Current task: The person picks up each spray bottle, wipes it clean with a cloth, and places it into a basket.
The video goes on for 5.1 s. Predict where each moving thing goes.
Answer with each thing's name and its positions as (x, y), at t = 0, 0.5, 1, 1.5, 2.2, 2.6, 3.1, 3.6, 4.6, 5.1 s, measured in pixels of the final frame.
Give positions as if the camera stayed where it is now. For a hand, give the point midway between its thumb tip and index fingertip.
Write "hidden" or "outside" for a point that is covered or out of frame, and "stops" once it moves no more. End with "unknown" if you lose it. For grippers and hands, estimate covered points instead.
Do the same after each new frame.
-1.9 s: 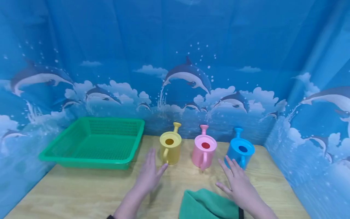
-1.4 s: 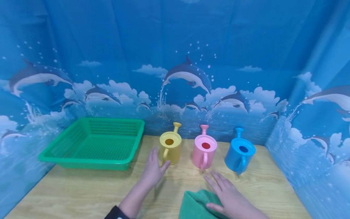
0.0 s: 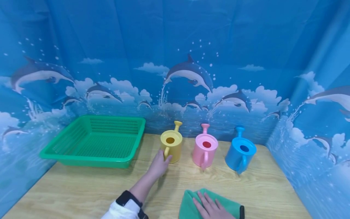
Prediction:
yellow watering can: (172, 147) (171, 146) (172, 148) (172, 147) (172, 148) (170, 149) (169, 151) (176, 155) (181, 158) (180, 157)
green cloth with black trim: (209, 205) (209, 205) (211, 205) (208, 205) (200, 206) (198, 204) (202, 197) (207, 181) (197, 167) (196, 167)
left hand: (167, 154) (168, 155) (168, 155) (167, 155) (166, 154) (164, 154) (162, 154) (163, 158) (173, 164) (172, 163)
right hand: (190, 214) (189, 214) (190, 214) (192, 213) (202, 204) (205, 196) (211, 184) (218, 169) (201, 159) (195, 162)

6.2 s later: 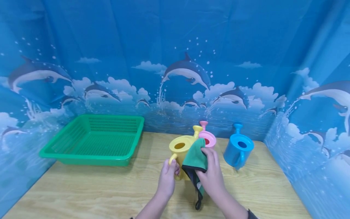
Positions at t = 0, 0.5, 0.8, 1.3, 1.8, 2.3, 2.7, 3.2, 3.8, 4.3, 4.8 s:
yellow watering can: (181, 155) (181, 151) (182, 153) (179, 153) (179, 155) (180, 156) (181, 157) (181, 158) (180, 160) (180, 162) (180, 164)
green cloth with black trim: (195, 164) (193, 170) (196, 164) (197, 169) (200, 164) (200, 171) (204, 170) (206, 169) (207, 176) (207, 176) (205, 181)
left hand: (175, 162) (173, 161) (174, 162) (165, 161) (162, 163) (161, 163) (161, 164) (160, 165) (156, 164) stops
right hand: (198, 158) (194, 166) (199, 158) (200, 159) (202, 154) (204, 162) (207, 155) (209, 152) (208, 153) (209, 151) (205, 159)

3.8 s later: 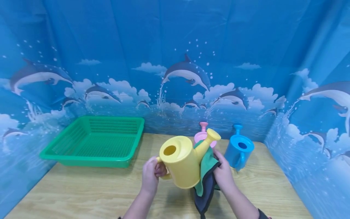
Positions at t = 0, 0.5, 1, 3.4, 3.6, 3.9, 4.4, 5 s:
yellow watering can: (180, 161) (180, 163) (180, 164) (190, 182) (191, 187) (193, 191) stops
green cloth with black trim: (207, 177) (207, 176) (206, 181) hidden (213, 170) (213, 168) (208, 168) (206, 172)
left hand: (156, 165) (156, 164) (156, 163) (166, 185) (169, 192) (174, 199) (176, 199) (173, 201)
right hand: (208, 154) (209, 152) (205, 160) unknown

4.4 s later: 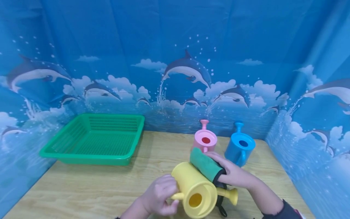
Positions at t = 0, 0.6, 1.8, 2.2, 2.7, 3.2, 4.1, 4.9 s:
yellow watering can: (195, 190) (194, 191) (193, 188) (194, 188) (198, 192) (197, 191) (194, 188) (190, 180)
green cloth with black trim: (208, 167) (207, 171) (206, 167) (202, 163) (200, 169) (193, 166) (202, 164) (204, 160)
left hand: (176, 198) (173, 200) (175, 195) (176, 195) (178, 197) (179, 194) (175, 190) (168, 182)
right hand: (206, 164) (206, 172) (203, 165) (200, 164) (198, 170) (192, 169) (196, 164) (200, 158)

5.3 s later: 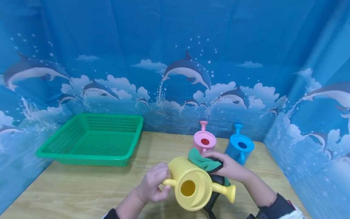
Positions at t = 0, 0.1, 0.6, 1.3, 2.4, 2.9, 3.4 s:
yellow watering can: (191, 184) (192, 187) (191, 185) (172, 166) (114, 127) (93, 120) (81, 118)
green cloth with black trim: (206, 164) (205, 164) (206, 163) (213, 178) (216, 179) stops
left hand: (168, 185) (169, 187) (166, 185) (147, 169) (90, 138) (70, 129) (60, 123)
right hand: (202, 164) (201, 164) (202, 159) (218, 158) stops

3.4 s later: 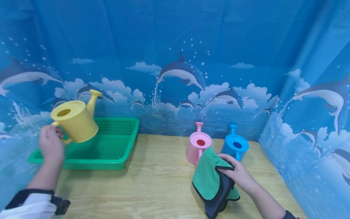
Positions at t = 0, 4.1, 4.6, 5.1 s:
yellow watering can: (75, 122) hidden (76, 141) (76, 141)

